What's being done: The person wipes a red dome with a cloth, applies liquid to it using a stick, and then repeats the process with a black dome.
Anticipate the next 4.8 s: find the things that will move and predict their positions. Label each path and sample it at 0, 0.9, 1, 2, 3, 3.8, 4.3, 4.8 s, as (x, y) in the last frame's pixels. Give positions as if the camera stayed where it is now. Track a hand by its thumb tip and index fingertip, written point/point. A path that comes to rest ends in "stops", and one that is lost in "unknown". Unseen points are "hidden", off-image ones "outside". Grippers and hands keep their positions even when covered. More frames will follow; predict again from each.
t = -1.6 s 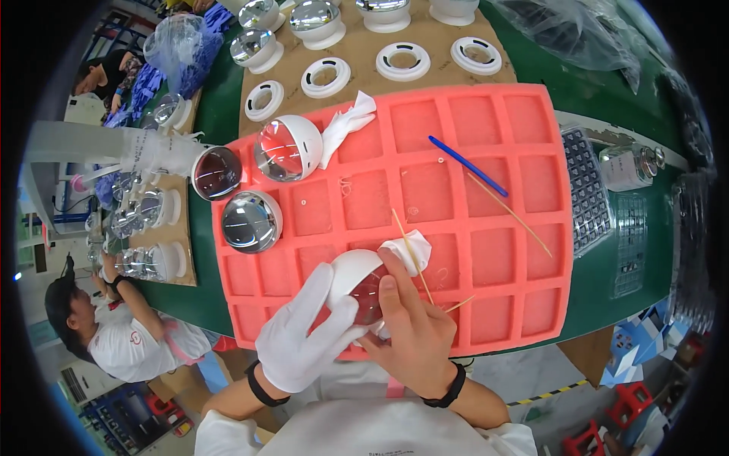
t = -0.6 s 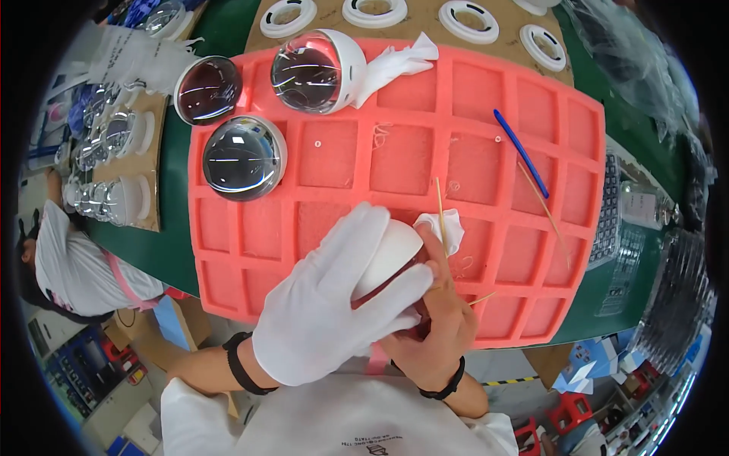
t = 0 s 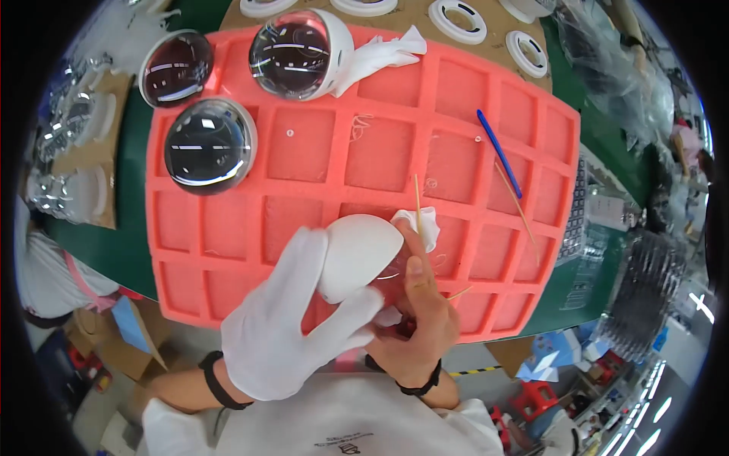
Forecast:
clear dome with white shell: (362, 262) (362, 266) (358, 266) (338, 260) (324, 275) (347, 264) (347, 264) (372, 268)
small white wiping cloth: (388, 316) (391, 320) (389, 319) hidden hidden (379, 320) (383, 321) (407, 321)
thin wooden stick: (459, 293) (461, 303) (462, 302) (453, 296) (447, 306) (458, 301) (463, 302) (480, 301)
left hand: (356, 326)/(351, 265) (367, 312)/(330, 243) (364, 310)/(317, 245) (319, 329)/(337, 291) (309, 337)/(323, 299) (339, 311)/(368, 273) (340, 332)/(361, 290) (369, 299)/(414, 236)
right hand: (352, 307)/(417, 248) (355, 301)/(417, 248) (355, 299)/(415, 247) (345, 297)/(391, 253) (351, 296)/(372, 286) (351, 308)/(393, 264) (356, 304)/(407, 256) (363, 300)/(429, 237)

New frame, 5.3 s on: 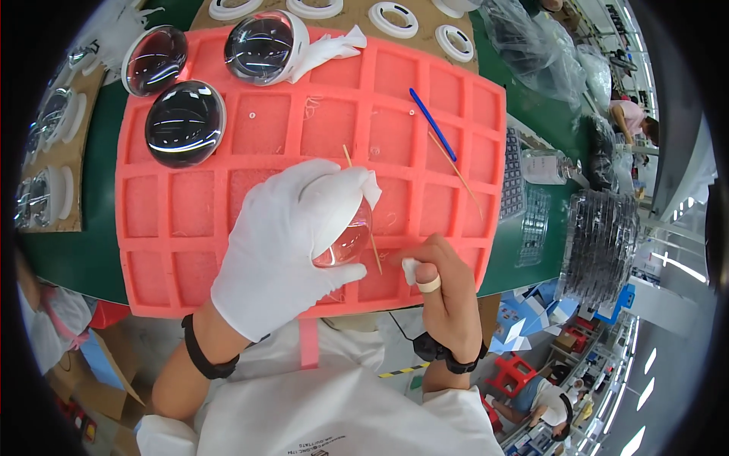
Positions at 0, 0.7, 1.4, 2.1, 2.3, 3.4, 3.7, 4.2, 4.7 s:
clear dome with white shell: (336, 226) (338, 234) (337, 241) (334, 241) (332, 243) (336, 245) (331, 237) (342, 236) (326, 232)
small white wiping cloth: (410, 270) (363, 252) (344, 266) (354, 257) (360, 247) (360, 235) (355, 254) (584, 175) (586, 179)
left hand: (345, 272)/(360, 181) (352, 261)/(371, 205) (353, 283)/(365, 220) (354, 287)/(362, 219) (345, 283)/(363, 214) (349, 295)/(365, 215) (349, 278)/(368, 210) (356, 269)/(380, 219) (333, 252)/(356, 194)
right hand: (410, 262)/(403, 258) (368, 252)/(382, 268) (350, 254)/(377, 288) (359, 253)/(379, 282) (356, 258)/(371, 284) (363, 234)/(374, 266) (374, 245)/(374, 256) (587, 183)/(584, 180) (589, 184)/(585, 184)

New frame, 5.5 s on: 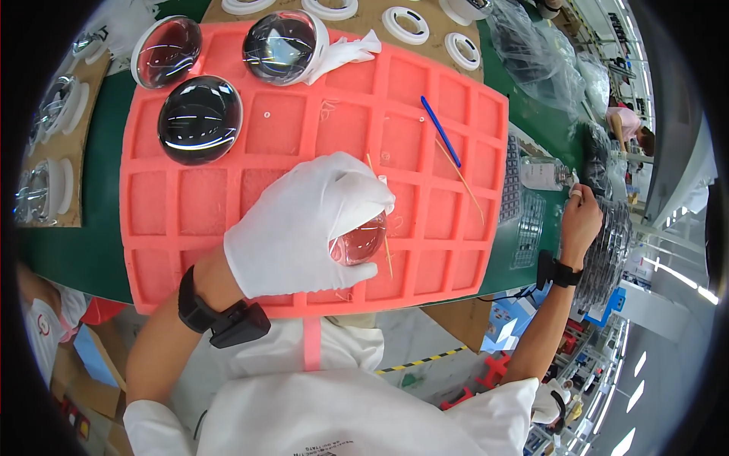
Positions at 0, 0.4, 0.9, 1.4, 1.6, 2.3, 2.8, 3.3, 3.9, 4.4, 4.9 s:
clear dome with white shell: (352, 228) (353, 226) (353, 228) (356, 230) (362, 230) (358, 239) (355, 239) (354, 237) (347, 242) (342, 241) (348, 235)
small white wiping cloth: (574, 182) (572, 180) (571, 183) (459, 228) (402, 226) (376, 222) (371, 223) (377, 210) (366, 231) (361, 234) (369, 222)
thin wooden stick: hidden hidden hidden hidden hidden (480, 154) (487, 159) (494, 165) (492, 174) (494, 183) (493, 176)
left hand: (366, 265)/(385, 207) (367, 267)/(387, 209) (366, 267)/(385, 207) (365, 269)/(388, 199) (376, 255)/(382, 199) (373, 255)/(381, 216) (375, 254)/(383, 217) (368, 255)/(373, 210) stops
right hand: (579, 187)/(577, 186) (576, 185)/(575, 183) (576, 185)/(575, 183) (471, 227)/(474, 229) (413, 204)/(416, 199) (404, 188)/(399, 169) (402, 186)/(404, 162) (406, 178)/(411, 164) (401, 187)/(406, 179) (391, 204)/(409, 215) (397, 191)/(417, 203)

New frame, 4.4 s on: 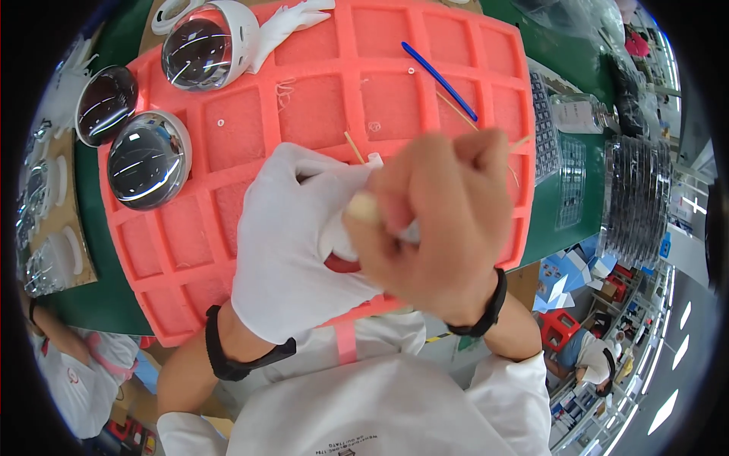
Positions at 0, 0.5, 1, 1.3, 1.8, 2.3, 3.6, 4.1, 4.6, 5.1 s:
clear dome with white shell: (338, 244) (344, 236) (344, 228) (326, 245) (335, 242) (341, 231) (340, 229) (345, 227) (348, 230) (344, 237)
small white wiping cloth: (347, 243) (358, 222) (359, 192) (343, 256) (351, 237) (389, 179) (401, 272) (389, 248) (369, 203) (356, 226)
thin wooden stick: (519, 142) (517, 131) (475, 113) (470, 115) (500, 145) hidden (489, 217) (498, 162) (501, 69) (490, 62)
left hand: (374, 254)/(377, 176) (378, 254)/(383, 181) (371, 251)/(361, 180) (363, 265)/(355, 191) (373, 276)/(367, 185) (370, 261)/(369, 189) (343, 258)/(371, 169) (358, 257)/(371, 164) (368, 257)/(356, 183) (370, 272)/(361, 197)
right hand: (385, 192)/(404, 209) (391, 173)/(415, 188) (362, 161)/(391, 161) (348, 200)/(363, 201) (382, 174)/(402, 173) (420, 130)/(440, 141) (410, 227)/(409, 210) (408, 207)/(397, 190) (371, 127)/(351, 122) (358, 173)/(335, 170)

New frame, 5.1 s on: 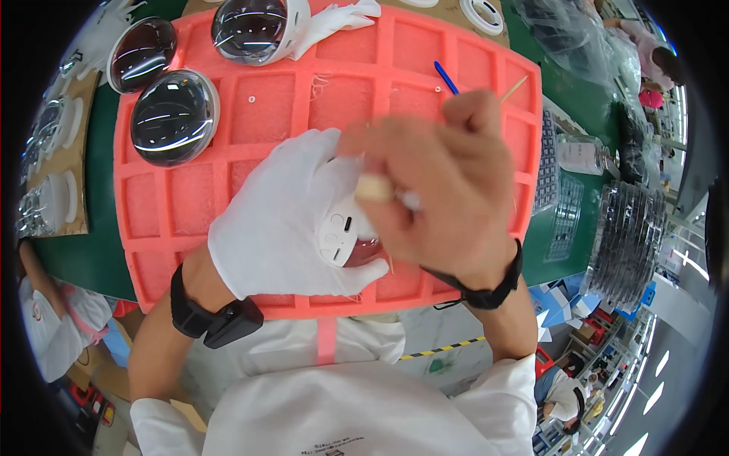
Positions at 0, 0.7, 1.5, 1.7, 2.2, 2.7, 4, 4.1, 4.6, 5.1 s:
small white wiping cloth: (367, 217) (441, 141) (602, 178) (612, 163) (553, 184) (359, 246) (376, 226) (367, 241) (377, 225) (373, 235)
thin wooden stick: (513, 89) (617, 180) (644, 219) (636, 210) (601, 178) (496, 114) (511, 95) (503, 100) (514, 101) (513, 107)
left hand: (367, 269)/(371, 194) (366, 263)/(394, 187) (355, 261)/(380, 184) (360, 258)/(382, 180) (357, 263)/(393, 197) (357, 268)/(383, 193) (357, 271)/(371, 221) stops
right hand: (376, 168)/(358, 160) (459, 124)/(449, 123) (609, 179)/(613, 176) (616, 181)/(618, 177) (569, 198)/(566, 186) (388, 243)/(403, 238) (389, 232)/(427, 226) (385, 246)/(422, 237) (394, 232)/(427, 231) (395, 241)/(427, 237)

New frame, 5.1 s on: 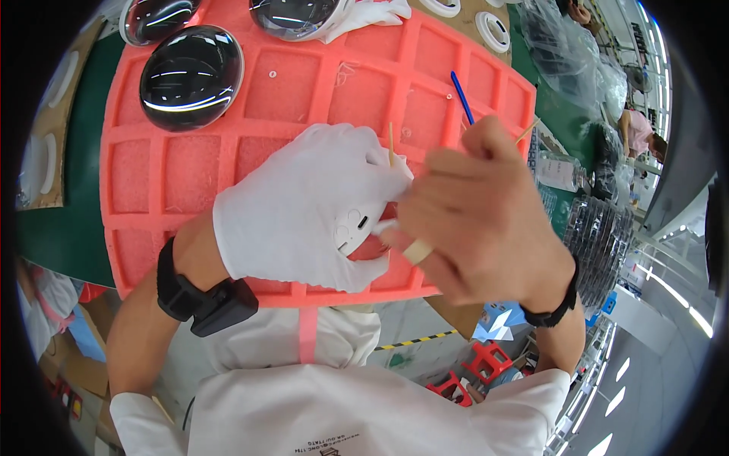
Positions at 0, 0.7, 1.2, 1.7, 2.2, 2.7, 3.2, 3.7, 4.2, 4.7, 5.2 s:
small white wiping cloth: (385, 228) (387, 228) (375, 246) (389, 210) (375, 245) (374, 232) (463, 212) (428, 226) (392, 216) (371, 249) (372, 241)
thin wooden stick: (526, 131) (548, 173) (541, 178) (534, 183) hidden hidden hidden hidden hidden hidden hidden
left hand: (361, 259)/(378, 213) (365, 260)/(386, 211) (361, 256)/(407, 209) (371, 256)/(387, 214) (376, 251)/(388, 210) (363, 267)/(399, 213) (385, 245)/(393, 203) (365, 230)/(412, 194) (362, 237)/(402, 190) (357, 243)/(394, 188) (352, 244)/(395, 189)
right hand: (404, 235)/(437, 233) (404, 241)/(425, 231) (384, 250)/(422, 256) (397, 223)/(434, 234) (388, 248)/(420, 257) (380, 253)/(409, 260) (460, 217)/(473, 236) (435, 229)/(437, 241) (397, 225)/(404, 239) (382, 237)/(406, 262) (380, 245)/(395, 266)

